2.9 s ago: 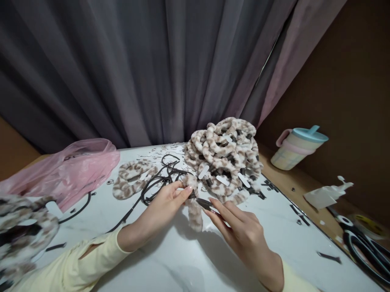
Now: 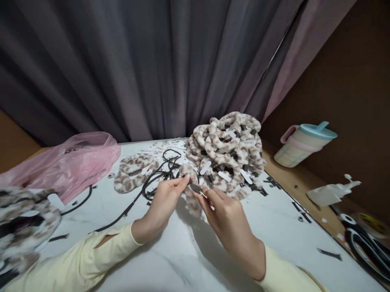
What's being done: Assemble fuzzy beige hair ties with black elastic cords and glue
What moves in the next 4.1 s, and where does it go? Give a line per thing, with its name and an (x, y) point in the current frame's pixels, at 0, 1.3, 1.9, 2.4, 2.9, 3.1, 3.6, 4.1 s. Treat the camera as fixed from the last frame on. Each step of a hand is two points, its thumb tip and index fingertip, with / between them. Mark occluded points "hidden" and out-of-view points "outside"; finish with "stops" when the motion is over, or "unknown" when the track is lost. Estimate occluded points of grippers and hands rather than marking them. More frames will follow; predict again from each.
fuzzy beige spotted hair tie: (191, 191) (190, 190) (192, 194) (193, 193) (191, 193) (192, 195) (187, 218) (199, 238)
pink thread snips: (202, 193) (205, 193) (209, 191) (209, 192) (204, 193) (217, 194) (269, 226) (274, 232)
left hand: (193, 176)/(197, 188) (194, 178)/(198, 182) (192, 179)/(195, 186) (192, 171)/(198, 181) (191, 173)/(193, 186) (191, 171)/(194, 180) (184, 208)/(188, 203) (197, 230)/(206, 225)
right hand: (201, 194)/(199, 195) (201, 191)/(206, 204) (202, 191)/(214, 202) (201, 191)/(212, 203) (197, 190)/(204, 200) (208, 191)/(217, 198) (260, 227)/(263, 224) (207, 227)/(214, 241)

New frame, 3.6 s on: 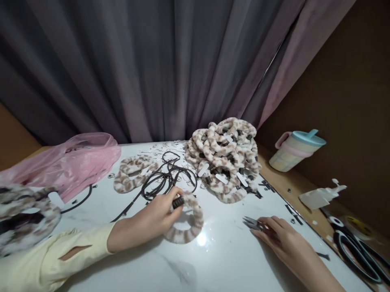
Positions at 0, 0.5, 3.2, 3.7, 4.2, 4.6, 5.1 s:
fuzzy beige spotted hair tie: (185, 219) (197, 239) (181, 207) stops
pink thread snips: (262, 227) (267, 236) stops
short black elastic cord: hidden hidden (120, 214) (120, 214) (120, 214) (115, 216) (111, 222)
left hand: (182, 207)/(186, 202) (195, 228)/(203, 223) unknown
right hand: (254, 228)/(257, 225) (204, 224)/(210, 238) (139, 284)/(136, 274) outside (138, 201)/(125, 198) (122, 218)/(120, 221) (119, 217)/(111, 209)

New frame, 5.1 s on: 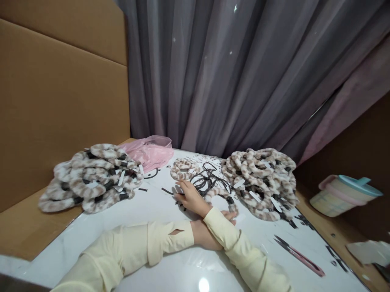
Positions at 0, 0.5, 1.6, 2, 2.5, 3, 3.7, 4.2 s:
fuzzy beige spotted hair tie: (221, 204) (221, 204) (217, 206) (218, 208) (219, 210) (220, 209) (216, 210) (220, 215)
short black elastic cord: (172, 194) (174, 196) (281, 168) (256, 215) (257, 218) (288, 237) stops
left hand: (228, 241)/(238, 223) (226, 244)/(240, 222) (231, 225)/(227, 218) (229, 222)/(227, 225) (233, 222)/(232, 220) (229, 213)/(224, 211) (221, 225)/(222, 227) (229, 238)/(228, 229)
right hand: (178, 193)/(175, 186) (178, 201)/(175, 198) (276, 146)/(271, 147) (244, 214)/(243, 218) (242, 218)/(239, 220) (235, 222)/(230, 218) (233, 227)/(229, 214) (230, 233)/(223, 221)

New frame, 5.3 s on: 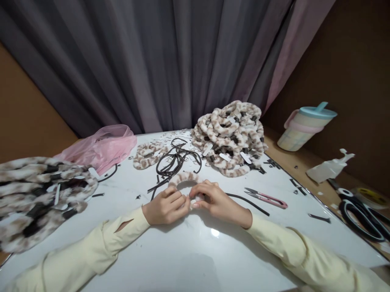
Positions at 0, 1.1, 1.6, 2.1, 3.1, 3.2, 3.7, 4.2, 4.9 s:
left hand: (186, 203)/(189, 202) (188, 187)/(182, 196) (190, 185)/(183, 193) (191, 188)/(184, 196) (193, 190)/(196, 193) (194, 192)/(197, 195) (193, 189)/(194, 190) (190, 182)/(188, 186) (190, 191)/(192, 191)
right hand: (192, 204)/(191, 199) (201, 192)/(200, 200) (202, 203)/(196, 209) (204, 199)/(196, 207) (205, 189)/(202, 193) (204, 189)/(202, 191) (198, 191)/(195, 192) (202, 199)/(197, 209) (201, 184)/(207, 190)

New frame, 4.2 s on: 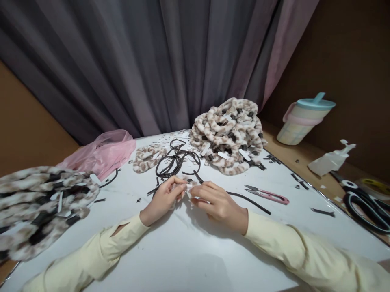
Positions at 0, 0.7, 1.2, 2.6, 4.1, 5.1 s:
fuzzy beige spotted hair tie: (186, 188) (184, 189) (184, 193) (181, 190) (171, 194) (172, 199)
left hand: (187, 183)/(186, 187) (188, 192)/(190, 192) (189, 203)/(195, 199) (191, 196)/(190, 193) (185, 188)/(183, 201) (191, 207)/(188, 213)
right hand: (200, 200)/(195, 210) (198, 184)/(204, 190) (196, 189)/(202, 193) (194, 194)/(192, 197) (191, 198)/(185, 198) (187, 211)/(192, 214)

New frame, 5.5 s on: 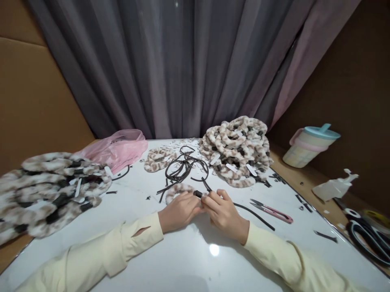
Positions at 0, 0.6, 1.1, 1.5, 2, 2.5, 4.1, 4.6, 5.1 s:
fuzzy beige spotted hair tie: (183, 195) (182, 195) (186, 196) (200, 188) (192, 190) (192, 195) hidden hidden (197, 201)
short black elastic cord: (239, 205) (239, 205) (239, 205) (239, 205) (239, 205) (206, 186) (182, 197) (177, 199) (175, 194)
left hand: (202, 207)/(197, 212) (197, 201)/(197, 205) (200, 214)/(200, 210) (201, 209)/(199, 206) (201, 202)/(195, 202) (201, 208)/(195, 211) unknown
right hand: (208, 205)/(205, 214) (206, 201)/(197, 194) (199, 215)/(202, 216) (201, 205)/(198, 202) (204, 198)/(198, 195) (211, 186)/(209, 183) (149, 210)/(154, 210) (131, 212)/(145, 217) (129, 214)/(142, 214)

